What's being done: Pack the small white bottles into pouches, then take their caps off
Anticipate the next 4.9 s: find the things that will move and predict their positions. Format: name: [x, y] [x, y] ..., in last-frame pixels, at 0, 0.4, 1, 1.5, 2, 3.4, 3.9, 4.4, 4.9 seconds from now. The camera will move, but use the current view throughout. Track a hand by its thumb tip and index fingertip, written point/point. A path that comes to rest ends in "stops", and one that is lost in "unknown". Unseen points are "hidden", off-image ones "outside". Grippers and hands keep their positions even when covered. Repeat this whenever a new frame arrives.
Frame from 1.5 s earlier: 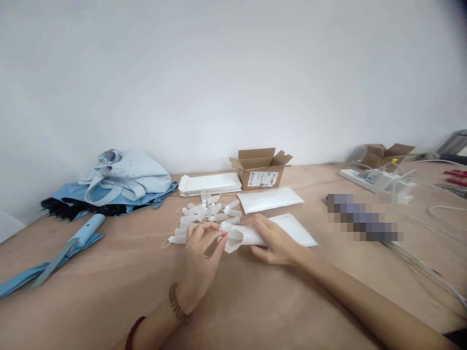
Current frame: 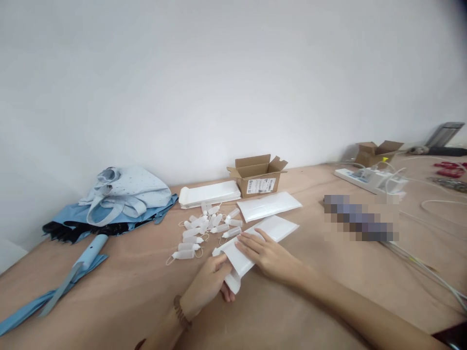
white bubble pouch: [257, 245] [264, 248] [267, 241] [270, 242] [281, 235] [286, 229] stops
left hand: [239, 261]/[243, 268] [240, 269]/[241, 285] [225, 248]/[225, 240] [233, 260]/[239, 250] [258, 238]/[256, 241] [250, 213]/[252, 212] [251, 217]/[254, 218] [252, 218]/[252, 221] [214, 197]/[215, 195]
right hand: [252, 255]/[237, 246] [255, 258]/[239, 251] [260, 248]/[246, 243] [260, 245]/[252, 251] [261, 251]/[257, 228] [261, 247]/[256, 226] [266, 250]/[259, 225] [267, 256]/[257, 229] [264, 250]/[257, 222]

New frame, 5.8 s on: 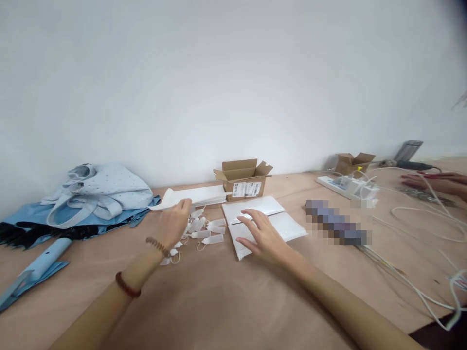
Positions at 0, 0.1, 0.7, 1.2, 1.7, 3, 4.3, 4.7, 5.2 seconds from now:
white bubble pouch: [188, 197] [196, 210] [241, 230] [237, 244] [247, 254] [251, 237] [242, 250] [246, 242] [245, 243]
small white bottle: hidden hidden hidden hidden hidden hidden [181, 233] [181, 230] [203, 242]
left hand: [185, 211]/[190, 209] [187, 223]/[194, 216] [196, 253]/[203, 240] [204, 247]/[207, 243] [216, 259]/[218, 266] [184, 238]/[185, 232] [178, 237]/[182, 232] [169, 231]/[174, 227] [200, 247]/[199, 241]
right hand: [240, 237]/[237, 218] [238, 238]/[235, 217] [253, 237]/[234, 221] [249, 248]/[229, 228] [238, 271]/[223, 237] [246, 245]/[237, 223] [242, 257]/[230, 239] [244, 252]/[234, 231] [243, 252]/[233, 232]

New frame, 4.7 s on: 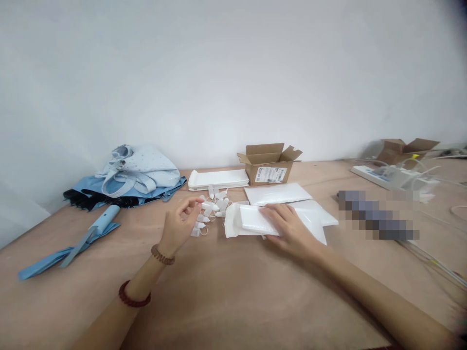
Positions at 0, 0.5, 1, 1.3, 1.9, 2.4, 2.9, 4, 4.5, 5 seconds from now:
white bubble pouch: [274, 222] [274, 221] [273, 228] [274, 227] [275, 222] [275, 221] [274, 229] [267, 235] [274, 233] [281, 232]
small white bottle: [209, 206] [231, 218] hidden hidden hidden hidden hidden hidden hidden hidden
left hand: [200, 205]/[203, 203] [229, 222]/[226, 217] [232, 236]/[232, 250] [227, 230]/[235, 237] [211, 215]/[213, 216] [209, 212]/[208, 209] [231, 234]/[237, 230] [230, 224]/[229, 239] [226, 219]/[236, 222] [231, 241]/[236, 214]
right hand: [269, 232]/[260, 211] [268, 231]/[259, 212] [266, 237]/[255, 220] [265, 235]/[255, 219] [268, 232]/[258, 211] [268, 232]/[259, 210] [266, 237]/[254, 219] [264, 236]/[248, 224] [268, 235]/[252, 219] [267, 238]/[250, 226]

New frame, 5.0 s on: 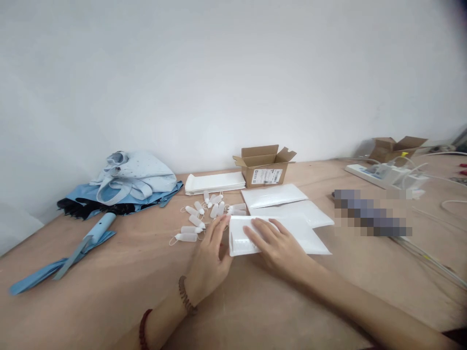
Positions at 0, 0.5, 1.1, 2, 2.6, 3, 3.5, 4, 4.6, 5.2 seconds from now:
white bubble pouch: [276, 235] [275, 238] [275, 204] [277, 191] stops
white bubble pouch: [215, 181] [215, 181] [215, 181] [215, 181] [215, 181] [217, 180] [213, 180] [211, 194] [255, 213] [270, 234]
left hand: [228, 245]/[232, 218] [227, 248]/[243, 231] [241, 216]/[239, 228] [251, 186]/[250, 188] [242, 190]/[237, 191] [211, 188]/[212, 187] [205, 182]/[207, 182] [203, 208]/[203, 203] [228, 231]/[227, 212] [234, 236]/[235, 233]
right hand: [263, 241]/[246, 229] [258, 246]/[243, 235] [267, 223]/[259, 214] [273, 205]/[269, 193] [272, 207]/[268, 195] [267, 213]/[261, 199] [266, 214]/[261, 200] [260, 222]/[263, 195] [268, 224]/[252, 208] [257, 254]/[243, 218]

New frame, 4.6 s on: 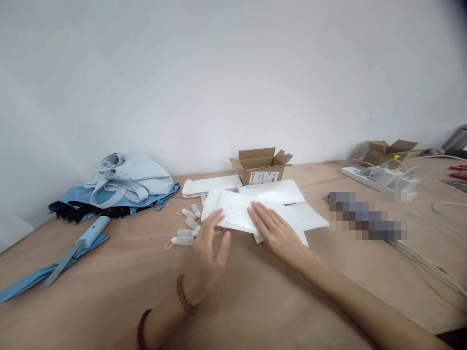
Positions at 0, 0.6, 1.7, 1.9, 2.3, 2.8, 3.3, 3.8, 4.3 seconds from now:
white bubble pouch: [252, 216] [266, 238] [273, 220] [275, 219] [274, 219] [274, 223] [270, 229] [277, 218] [278, 218]
left hand: [225, 234]/[224, 216] [231, 239]/[233, 236] [208, 224]/[209, 227] [210, 229]/[211, 226] [208, 222]/[209, 224] [210, 222]/[212, 223] [226, 234]/[231, 231] [218, 234]/[225, 231] [202, 216]/[205, 215]
right hand: [265, 227]/[249, 210] [254, 258]/[240, 221] [264, 230]/[255, 211] [264, 227]/[257, 209] [264, 227]/[258, 209] [261, 231]/[256, 213] [260, 238]/[251, 218] [265, 224]/[261, 207] [264, 226]/[261, 208]

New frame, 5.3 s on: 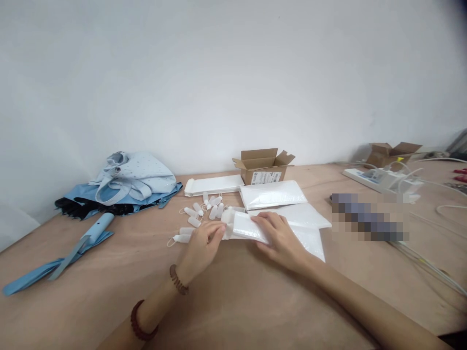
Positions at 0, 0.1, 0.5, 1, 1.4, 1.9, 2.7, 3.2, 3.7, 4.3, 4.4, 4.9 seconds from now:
white bubble pouch: [273, 230] [272, 232] [270, 230] [269, 228] [270, 228] [270, 236] [266, 234] [265, 245] [263, 240] [264, 238] [265, 238] [274, 233]
small white bottle: [188, 231] [188, 231] [188, 232] [188, 232] [207, 225] hidden hidden hidden hidden hidden hidden hidden
left hand: [225, 227]/[231, 230] [228, 231]/[235, 235] [212, 218]/[222, 221] [172, 240]/[175, 243] [195, 226]/[193, 231] [225, 237]/[229, 240] [227, 232]/[227, 230] [235, 247]/[236, 237] [236, 233]/[239, 236] [231, 231]/[231, 247] [229, 229]/[229, 250] [226, 227]/[229, 239]
right hand: [261, 239]/[251, 220] [260, 241]/[250, 222] [260, 241]/[250, 222] [261, 240]/[251, 220] [261, 239]/[252, 218] [260, 246]/[248, 225] [261, 246]/[249, 223] [257, 253]/[242, 231] [258, 243]/[240, 227] [259, 244]/[241, 230] [260, 245]/[242, 236] [260, 243]/[246, 238]

